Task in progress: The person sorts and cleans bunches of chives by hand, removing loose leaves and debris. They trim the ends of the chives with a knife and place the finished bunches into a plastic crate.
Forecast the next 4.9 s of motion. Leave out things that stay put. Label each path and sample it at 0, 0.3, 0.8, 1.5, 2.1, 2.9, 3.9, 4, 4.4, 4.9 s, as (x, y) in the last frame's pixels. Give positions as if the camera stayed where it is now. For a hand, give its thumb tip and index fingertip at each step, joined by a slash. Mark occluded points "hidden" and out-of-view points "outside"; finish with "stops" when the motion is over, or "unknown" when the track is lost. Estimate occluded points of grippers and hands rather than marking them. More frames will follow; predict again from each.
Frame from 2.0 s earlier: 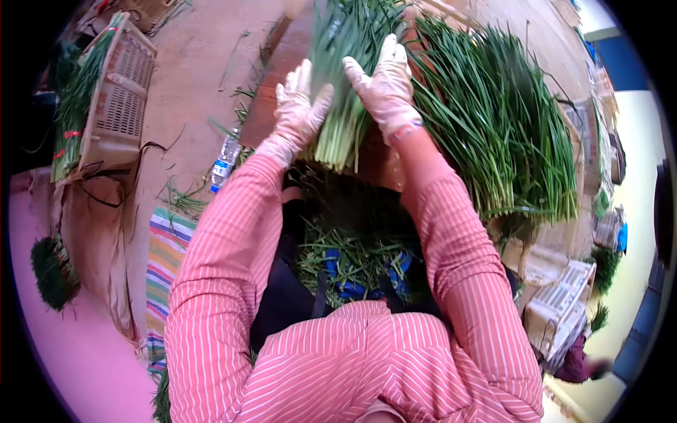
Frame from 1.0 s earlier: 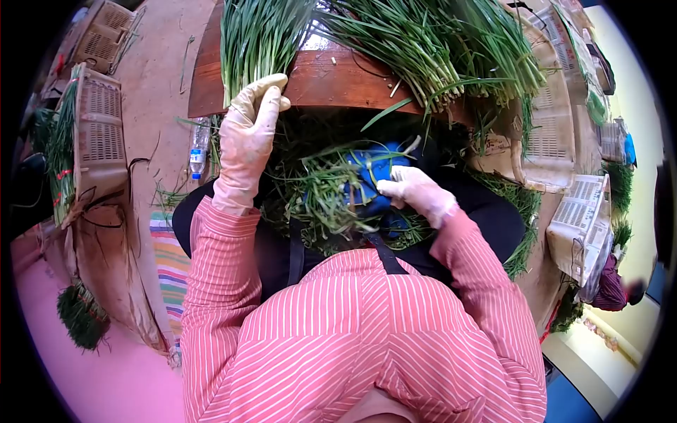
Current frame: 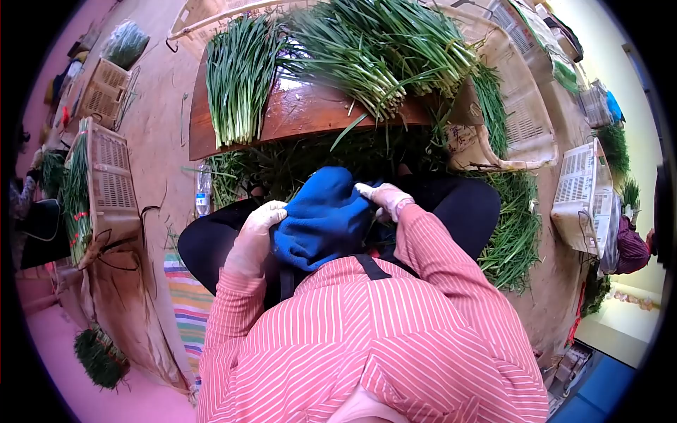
bunch of cleaned chives: (240, 81) (240, 81) (240, 81) (232, 75) (240, 74) (228, 72) (210, 74) (210, 74) (218, 72) (232, 68)
blue cloth: (323, 220) (316, 212) (308, 214) (271, 161) (264, 168) (276, 180) (313, 221) stops
left hand: (284, 212)/(291, 210) (278, 182)/(266, 169) (289, 217)/(303, 199) (231, 92)/(237, 71) (249, 83)/(258, 76) (244, 80)/(260, 78) (193, 72)/(195, 65) (192, 87)/(187, 88) (232, 92)/(208, 90) (223, 95)/(204, 81)
right hand: (359, 190)/(371, 199) (329, 194)/(329, 176) (312, 207)/(304, 166) (252, 110)/(245, 56) (240, 126)/(210, 97) (226, 124)/(210, 110) (269, 110)/(275, 90) (266, 88)/(282, 72) (231, 82)/(247, 67) (327, 137)/(321, 118)

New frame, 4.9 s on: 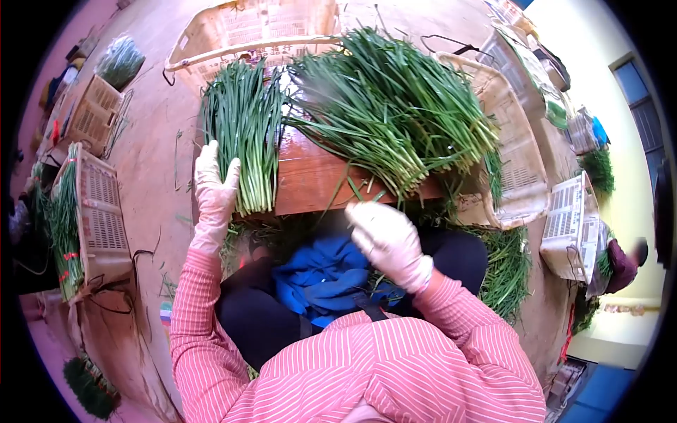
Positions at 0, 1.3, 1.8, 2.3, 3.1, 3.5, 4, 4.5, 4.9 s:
bunch of long leafy chives: hidden (344, 174) (362, 201) (360, 204) (355, 187) (351, 183) (349, 151) (352, 167) (363, 185)
left hand: (235, 163)/(213, 142) (332, 236)/(352, 225) (358, 282)/(357, 254) (363, 284)/(365, 254) (357, 226)/(374, 228) (351, 229)/(369, 222) (378, 236)/(386, 209) (356, 183)/(381, 184) (383, 218)/(386, 211)
right hand: (359, 232)/(354, 212) (391, 188)/(372, 183) (406, 160)/(364, 162) (387, 155)/(355, 148) (364, 252)/(354, 247) (349, 261)/(350, 229) (355, 265)/(374, 212) (402, 211)/(387, 207) (390, 169)/(367, 167)

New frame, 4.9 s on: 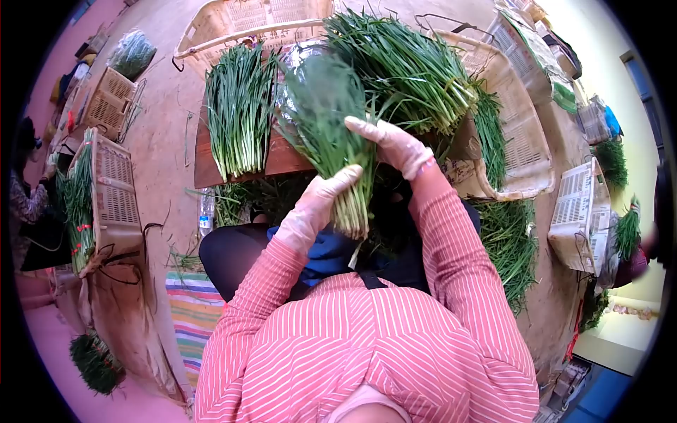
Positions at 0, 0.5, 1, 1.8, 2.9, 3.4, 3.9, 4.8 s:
bunch of long leafy chives: (333, 137) (321, 37) (316, 31) (216, 136) (287, 148) (324, 143) (326, 139) (321, 158)
left hand: (352, 168)/(360, 165) (330, 104)/(330, 71) (349, 93)/(341, 55) (158, 154)/(170, 137) (273, 170)/(288, 183) (355, 140)/(321, 97) (324, 145)/(332, 115) (337, 151)/(335, 105)
right hand: (353, 119)/(340, 123) (309, 62)/(311, 37) (285, 62)/(289, 28) (394, 175)/(399, 146) (313, 153)/(290, 121) (302, 153)/(289, 136) (312, 172)/(309, 153) (441, 261)/(445, 260)

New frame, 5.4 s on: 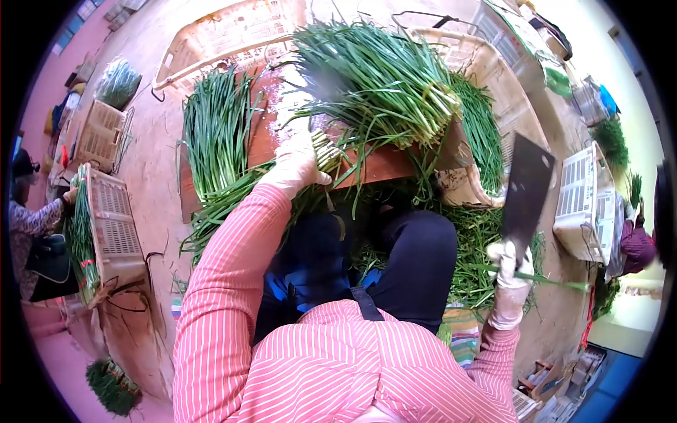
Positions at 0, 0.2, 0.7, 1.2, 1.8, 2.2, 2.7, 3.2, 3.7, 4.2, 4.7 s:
bunch of long leafy chives: (254, 190) (246, 194) (239, 196) (240, 197) (253, 186) (245, 193) (252, 190) (244, 196) (263, 201) (282, 243) (282, 82)
cleaver knife: (526, 199) (381, 144) (341, 155) (313, 127) (479, 262) hidden hidden hidden (471, 286) hidden hidden
left hand: (326, 181)/(304, 120) (324, 178)/(305, 144) (326, 178)/(305, 143) (325, 179)/(308, 146) (324, 177)/(306, 141) (319, 179)/(297, 142) (305, 168)/(284, 145) (299, 161)/(292, 136) (310, 206)/(307, 197) (298, 247)/(318, 220) (301, 148)/(307, 154)
right hand: (504, 247)/(497, 245) (405, 195)/(402, 187) (360, 182)/(363, 185) (331, 156)/(338, 163) (475, 287)/(478, 285) (465, 236)/(473, 219) (314, 150)/(315, 147) (287, 158)/(267, 133) (307, 173)/(290, 158) (332, 224)/(320, 209) (309, 174)/(347, 133)

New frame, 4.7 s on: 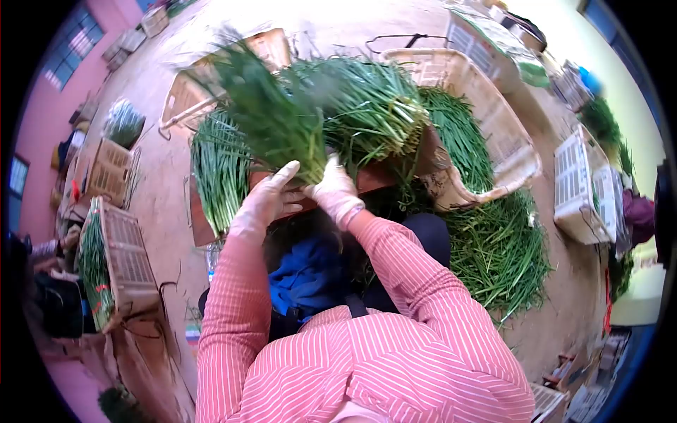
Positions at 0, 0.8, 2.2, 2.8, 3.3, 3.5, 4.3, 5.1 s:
bunch of long leafy chives: (270, 114) (285, 143) (290, 141) stops
few chive stalks: hidden hidden (262, 193) (266, 205) (267, 207) (266, 208) (237, 201) (277, 204)
left hand: (290, 167)/(298, 174) (256, 199)/(265, 203) (273, 208)/(284, 211) (281, 216)/(293, 214) (283, 229)/(299, 229) (283, 228)/(297, 227) (252, 201)/(260, 195) (290, 214)/(304, 216)
right hand: (299, 189)/(329, 152) (291, 202)/(305, 200) (295, 229)/(298, 255) (299, 220)/(297, 225) (284, 214)/(285, 211) (281, 212)/(281, 214) (306, 186)/(322, 181) (290, 232)/(298, 243)

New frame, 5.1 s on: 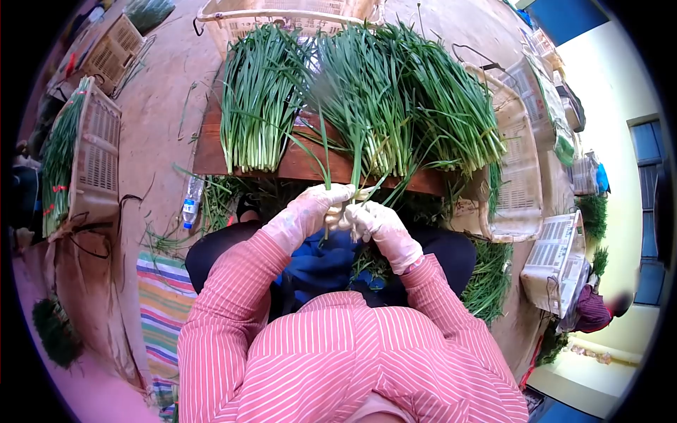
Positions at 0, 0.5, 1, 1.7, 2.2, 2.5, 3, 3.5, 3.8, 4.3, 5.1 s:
few chive stalks: (338, 169) (333, 165) (324, 187) (319, 213) (306, 186) (306, 176) (310, 169) (318, 168) (289, 190) hidden hidden
left hand: (349, 187)/(359, 193) (341, 177)/(354, 183) (338, 209)/(345, 218) (325, 261)/(326, 275) (320, 203)/(338, 221) (313, 188)/(337, 201) (316, 187)/(339, 203) (327, 192)/(342, 209) (317, 208)/(313, 211) (255, 118)/(236, 113) (375, 130)/(366, 140)
right hand: (351, 210)/(348, 223) (365, 229)/(361, 250) (339, 239)/(345, 242) (376, 196)/(370, 201) (342, 237)/(335, 243) (333, 233)/(333, 246) (320, 231)/(324, 246) (322, 241)/(328, 247) (317, 253)/(330, 256) (382, 200)/(388, 212) (375, 144)/(375, 139)

